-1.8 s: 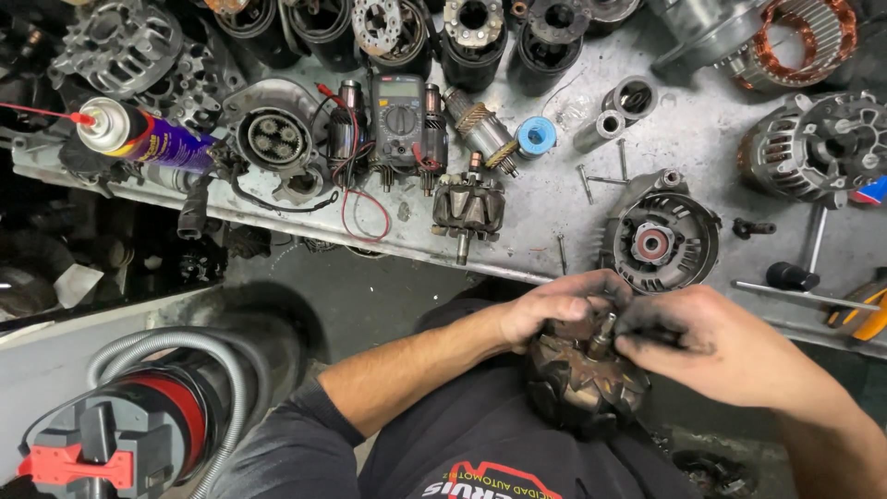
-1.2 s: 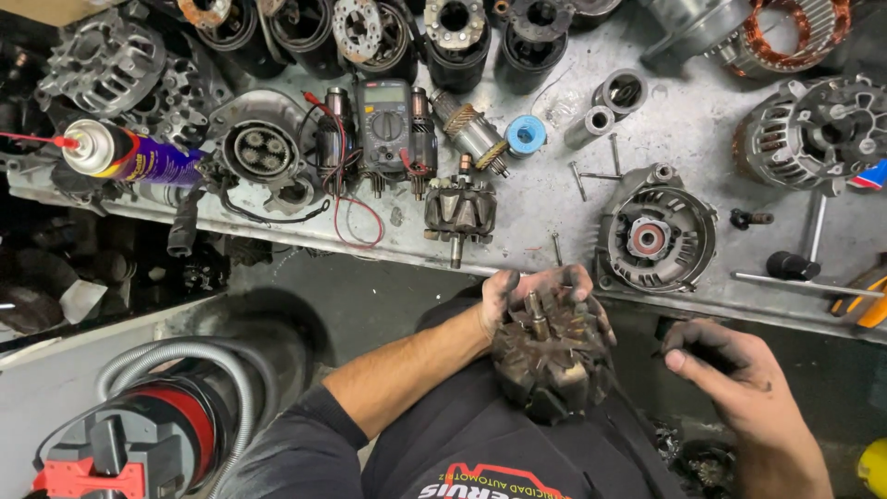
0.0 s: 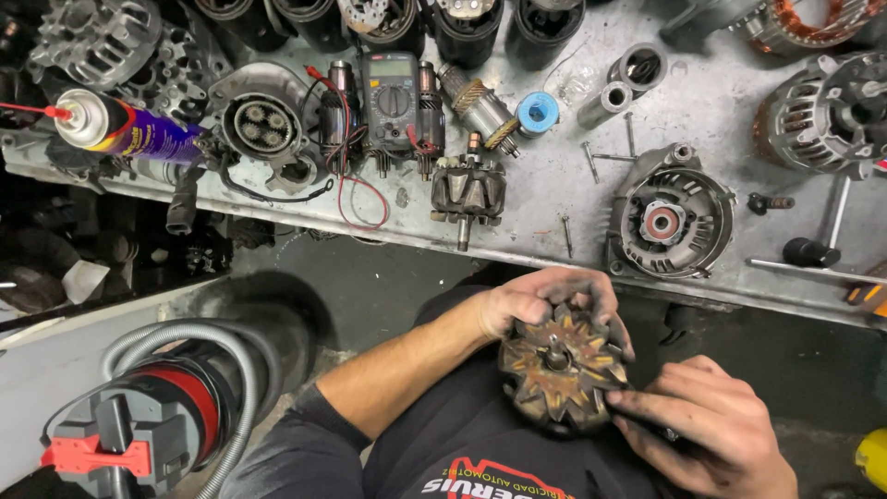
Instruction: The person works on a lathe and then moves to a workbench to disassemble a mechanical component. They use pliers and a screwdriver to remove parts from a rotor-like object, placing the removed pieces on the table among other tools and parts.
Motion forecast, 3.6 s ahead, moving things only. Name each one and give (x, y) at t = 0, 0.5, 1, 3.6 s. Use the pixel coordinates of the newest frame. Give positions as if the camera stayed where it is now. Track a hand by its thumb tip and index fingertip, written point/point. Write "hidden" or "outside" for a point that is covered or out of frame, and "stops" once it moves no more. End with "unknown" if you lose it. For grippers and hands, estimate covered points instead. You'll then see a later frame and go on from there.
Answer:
large claw-pole alternator rotor: (560, 369) (560, 358) (556, 319) (628, 326)
left hand: (536, 306)/(588, 319) (531, 295)/(582, 315) (477, 234)/(567, 250) (594, 255)/(649, 269)
right hand: (617, 423)/(614, 389) (622, 395)/(627, 374) (615, 376)/(626, 313) unknown

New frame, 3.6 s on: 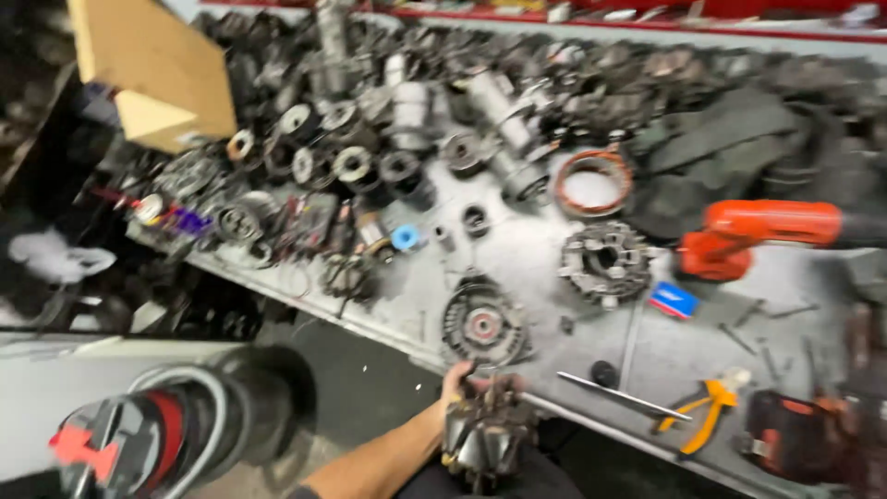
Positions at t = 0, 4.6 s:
large claw-pole alternator rotor: (488, 432) (456, 422)
left hand: (463, 362)/(515, 384) (408, 382)/(477, 399)

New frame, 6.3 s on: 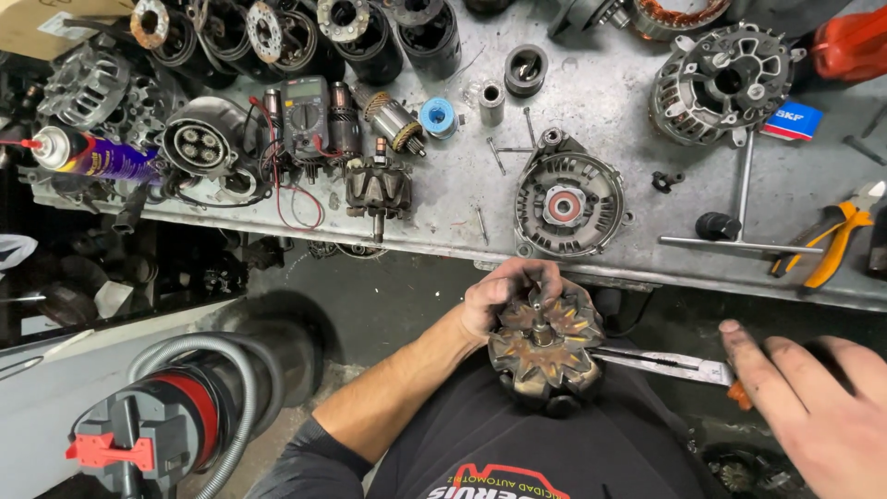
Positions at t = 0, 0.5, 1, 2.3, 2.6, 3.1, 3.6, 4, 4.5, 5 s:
large claw-pole alternator rotor: (546, 348) (549, 350) (544, 349) (545, 351) (548, 348) (552, 345) (555, 347) (554, 345) (554, 344) (564, 338)
needle-nose pliers with orange and black handles: (704, 370) (713, 376) (706, 368) (698, 343) (691, 351) (711, 370) (717, 375) (705, 356) (706, 355) (716, 393)
left hand: (500, 289)/(545, 299) (518, 307)/(547, 307) (509, 304)/(539, 303) (524, 289)/(560, 308) (528, 290)/(560, 313) (535, 279)/(567, 303) (543, 285)/(567, 303) (535, 291)/(563, 304) (542, 290)/(569, 298) (561, 300)/(570, 298)
right hand: (772, 385)/(726, 318) (765, 394)/(740, 337) (763, 407)/(721, 332) (751, 338)/(690, 293) (750, 346)/(689, 305) (750, 383)/(735, 328) (769, 393)/(747, 339) (769, 366)/(716, 318) (759, 369)/(710, 322) (764, 416)/(765, 366)

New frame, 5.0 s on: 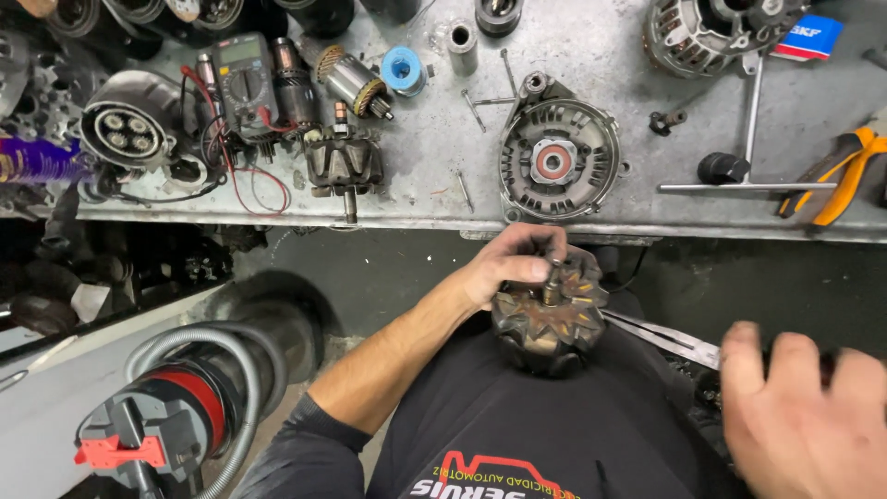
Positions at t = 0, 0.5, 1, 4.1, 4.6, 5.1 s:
large claw-pole alternator rotor: (547, 313) (537, 327) (519, 320) hidden (574, 325) (507, 320)
needle-nose pliers with orange and black handles: (704, 353) (672, 339) (711, 194) hidden (689, 182) (689, 182)
black-handled screwdriver: hidden hidden hidden outside outside (635, 250)
alternator housing with red-sealed bearing: (557, 158) (557, 158) (557, 158) (557, 158) (557, 158) (588, 134)
left hand: (543, 275)/(551, 270) (509, 303)/(530, 291) (465, 264)/(524, 257) unknown
right hand: (752, 373)/(752, 322) (728, 383)/(680, 313) (731, 235)/(744, 179) outside (880, 269)/(856, 260) (635, 216)/(633, 213)

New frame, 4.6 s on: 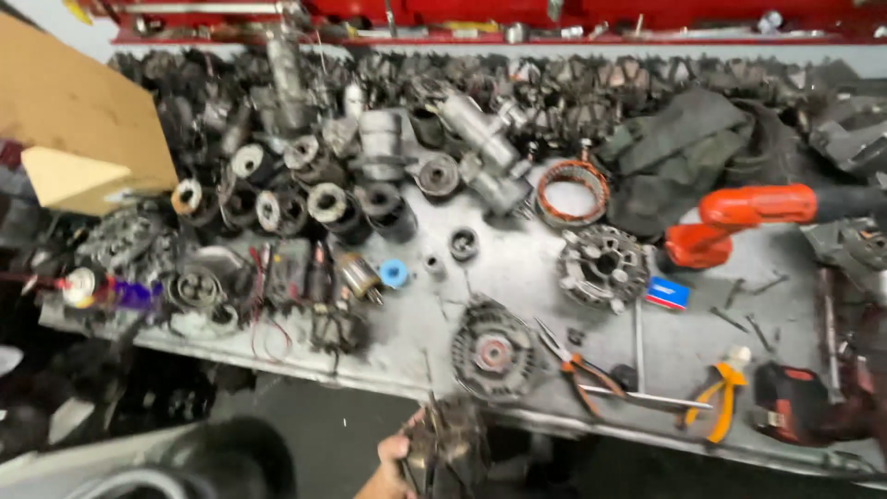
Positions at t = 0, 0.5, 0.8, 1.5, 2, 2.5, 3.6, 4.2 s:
large claw-pole alternator rotor: (446, 446) (394, 431) (419, 401) (428, 486) outside outside (479, 438) (506, 394)
black-handled screwdriver: (807, 421) (511, 394) (542, 442) outside outside outside (542, 466) (540, 426)
alternator housing with red-sealed bearing: (493, 349) (502, 302) (480, 289) stops
left hand: (399, 433)/(447, 395) (357, 412)/(418, 397) (379, 393)/(432, 364) (385, 473)/(451, 444) outside outside (476, 472)/(488, 407) (490, 427)/(505, 366)
right hand: (725, 454)/(715, 445) (510, 365)/(514, 364) (538, 403)/(529, 397) outside outside outside (483, 468)/(522, 420) (498, 442)/(547, 383)

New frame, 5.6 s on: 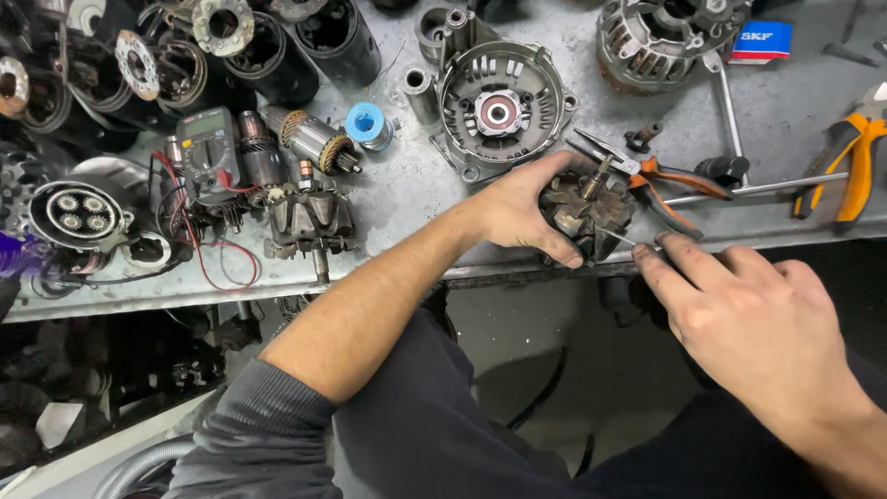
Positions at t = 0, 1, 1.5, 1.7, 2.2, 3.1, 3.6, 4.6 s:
large claw-pole alternator rotor: (586, 211) (589, 215) (593, 218) (595, 218) (594, 221) (591, 231) (590, 254) (598, 219)
black-handled screwdriver: (651, 249) (651, 251) (653, 271) (636, 274) (638, 207) (578, 211) (615, 231) (705, 281)
left hand: (571, 264)/(592, 171) (574, 270)/(596, 177) (581, 274)/(603, 180) (586, 274)/(598, 181) (585, 275)/(594, 176) (585, 281)/(601, 179) (589, 271)/(584, 252) (581, 274)/(595, 160)
right hand: (682, 298)/(654, 257) (676, 293)/(651, 257) (667, 315)/(651, 271) (643, 321)/(637, 275) (645, 247)/(644, 198) (600, 231)/(588, 194) (577, 255)/(557, 221) (672, 277)/(672, 251)

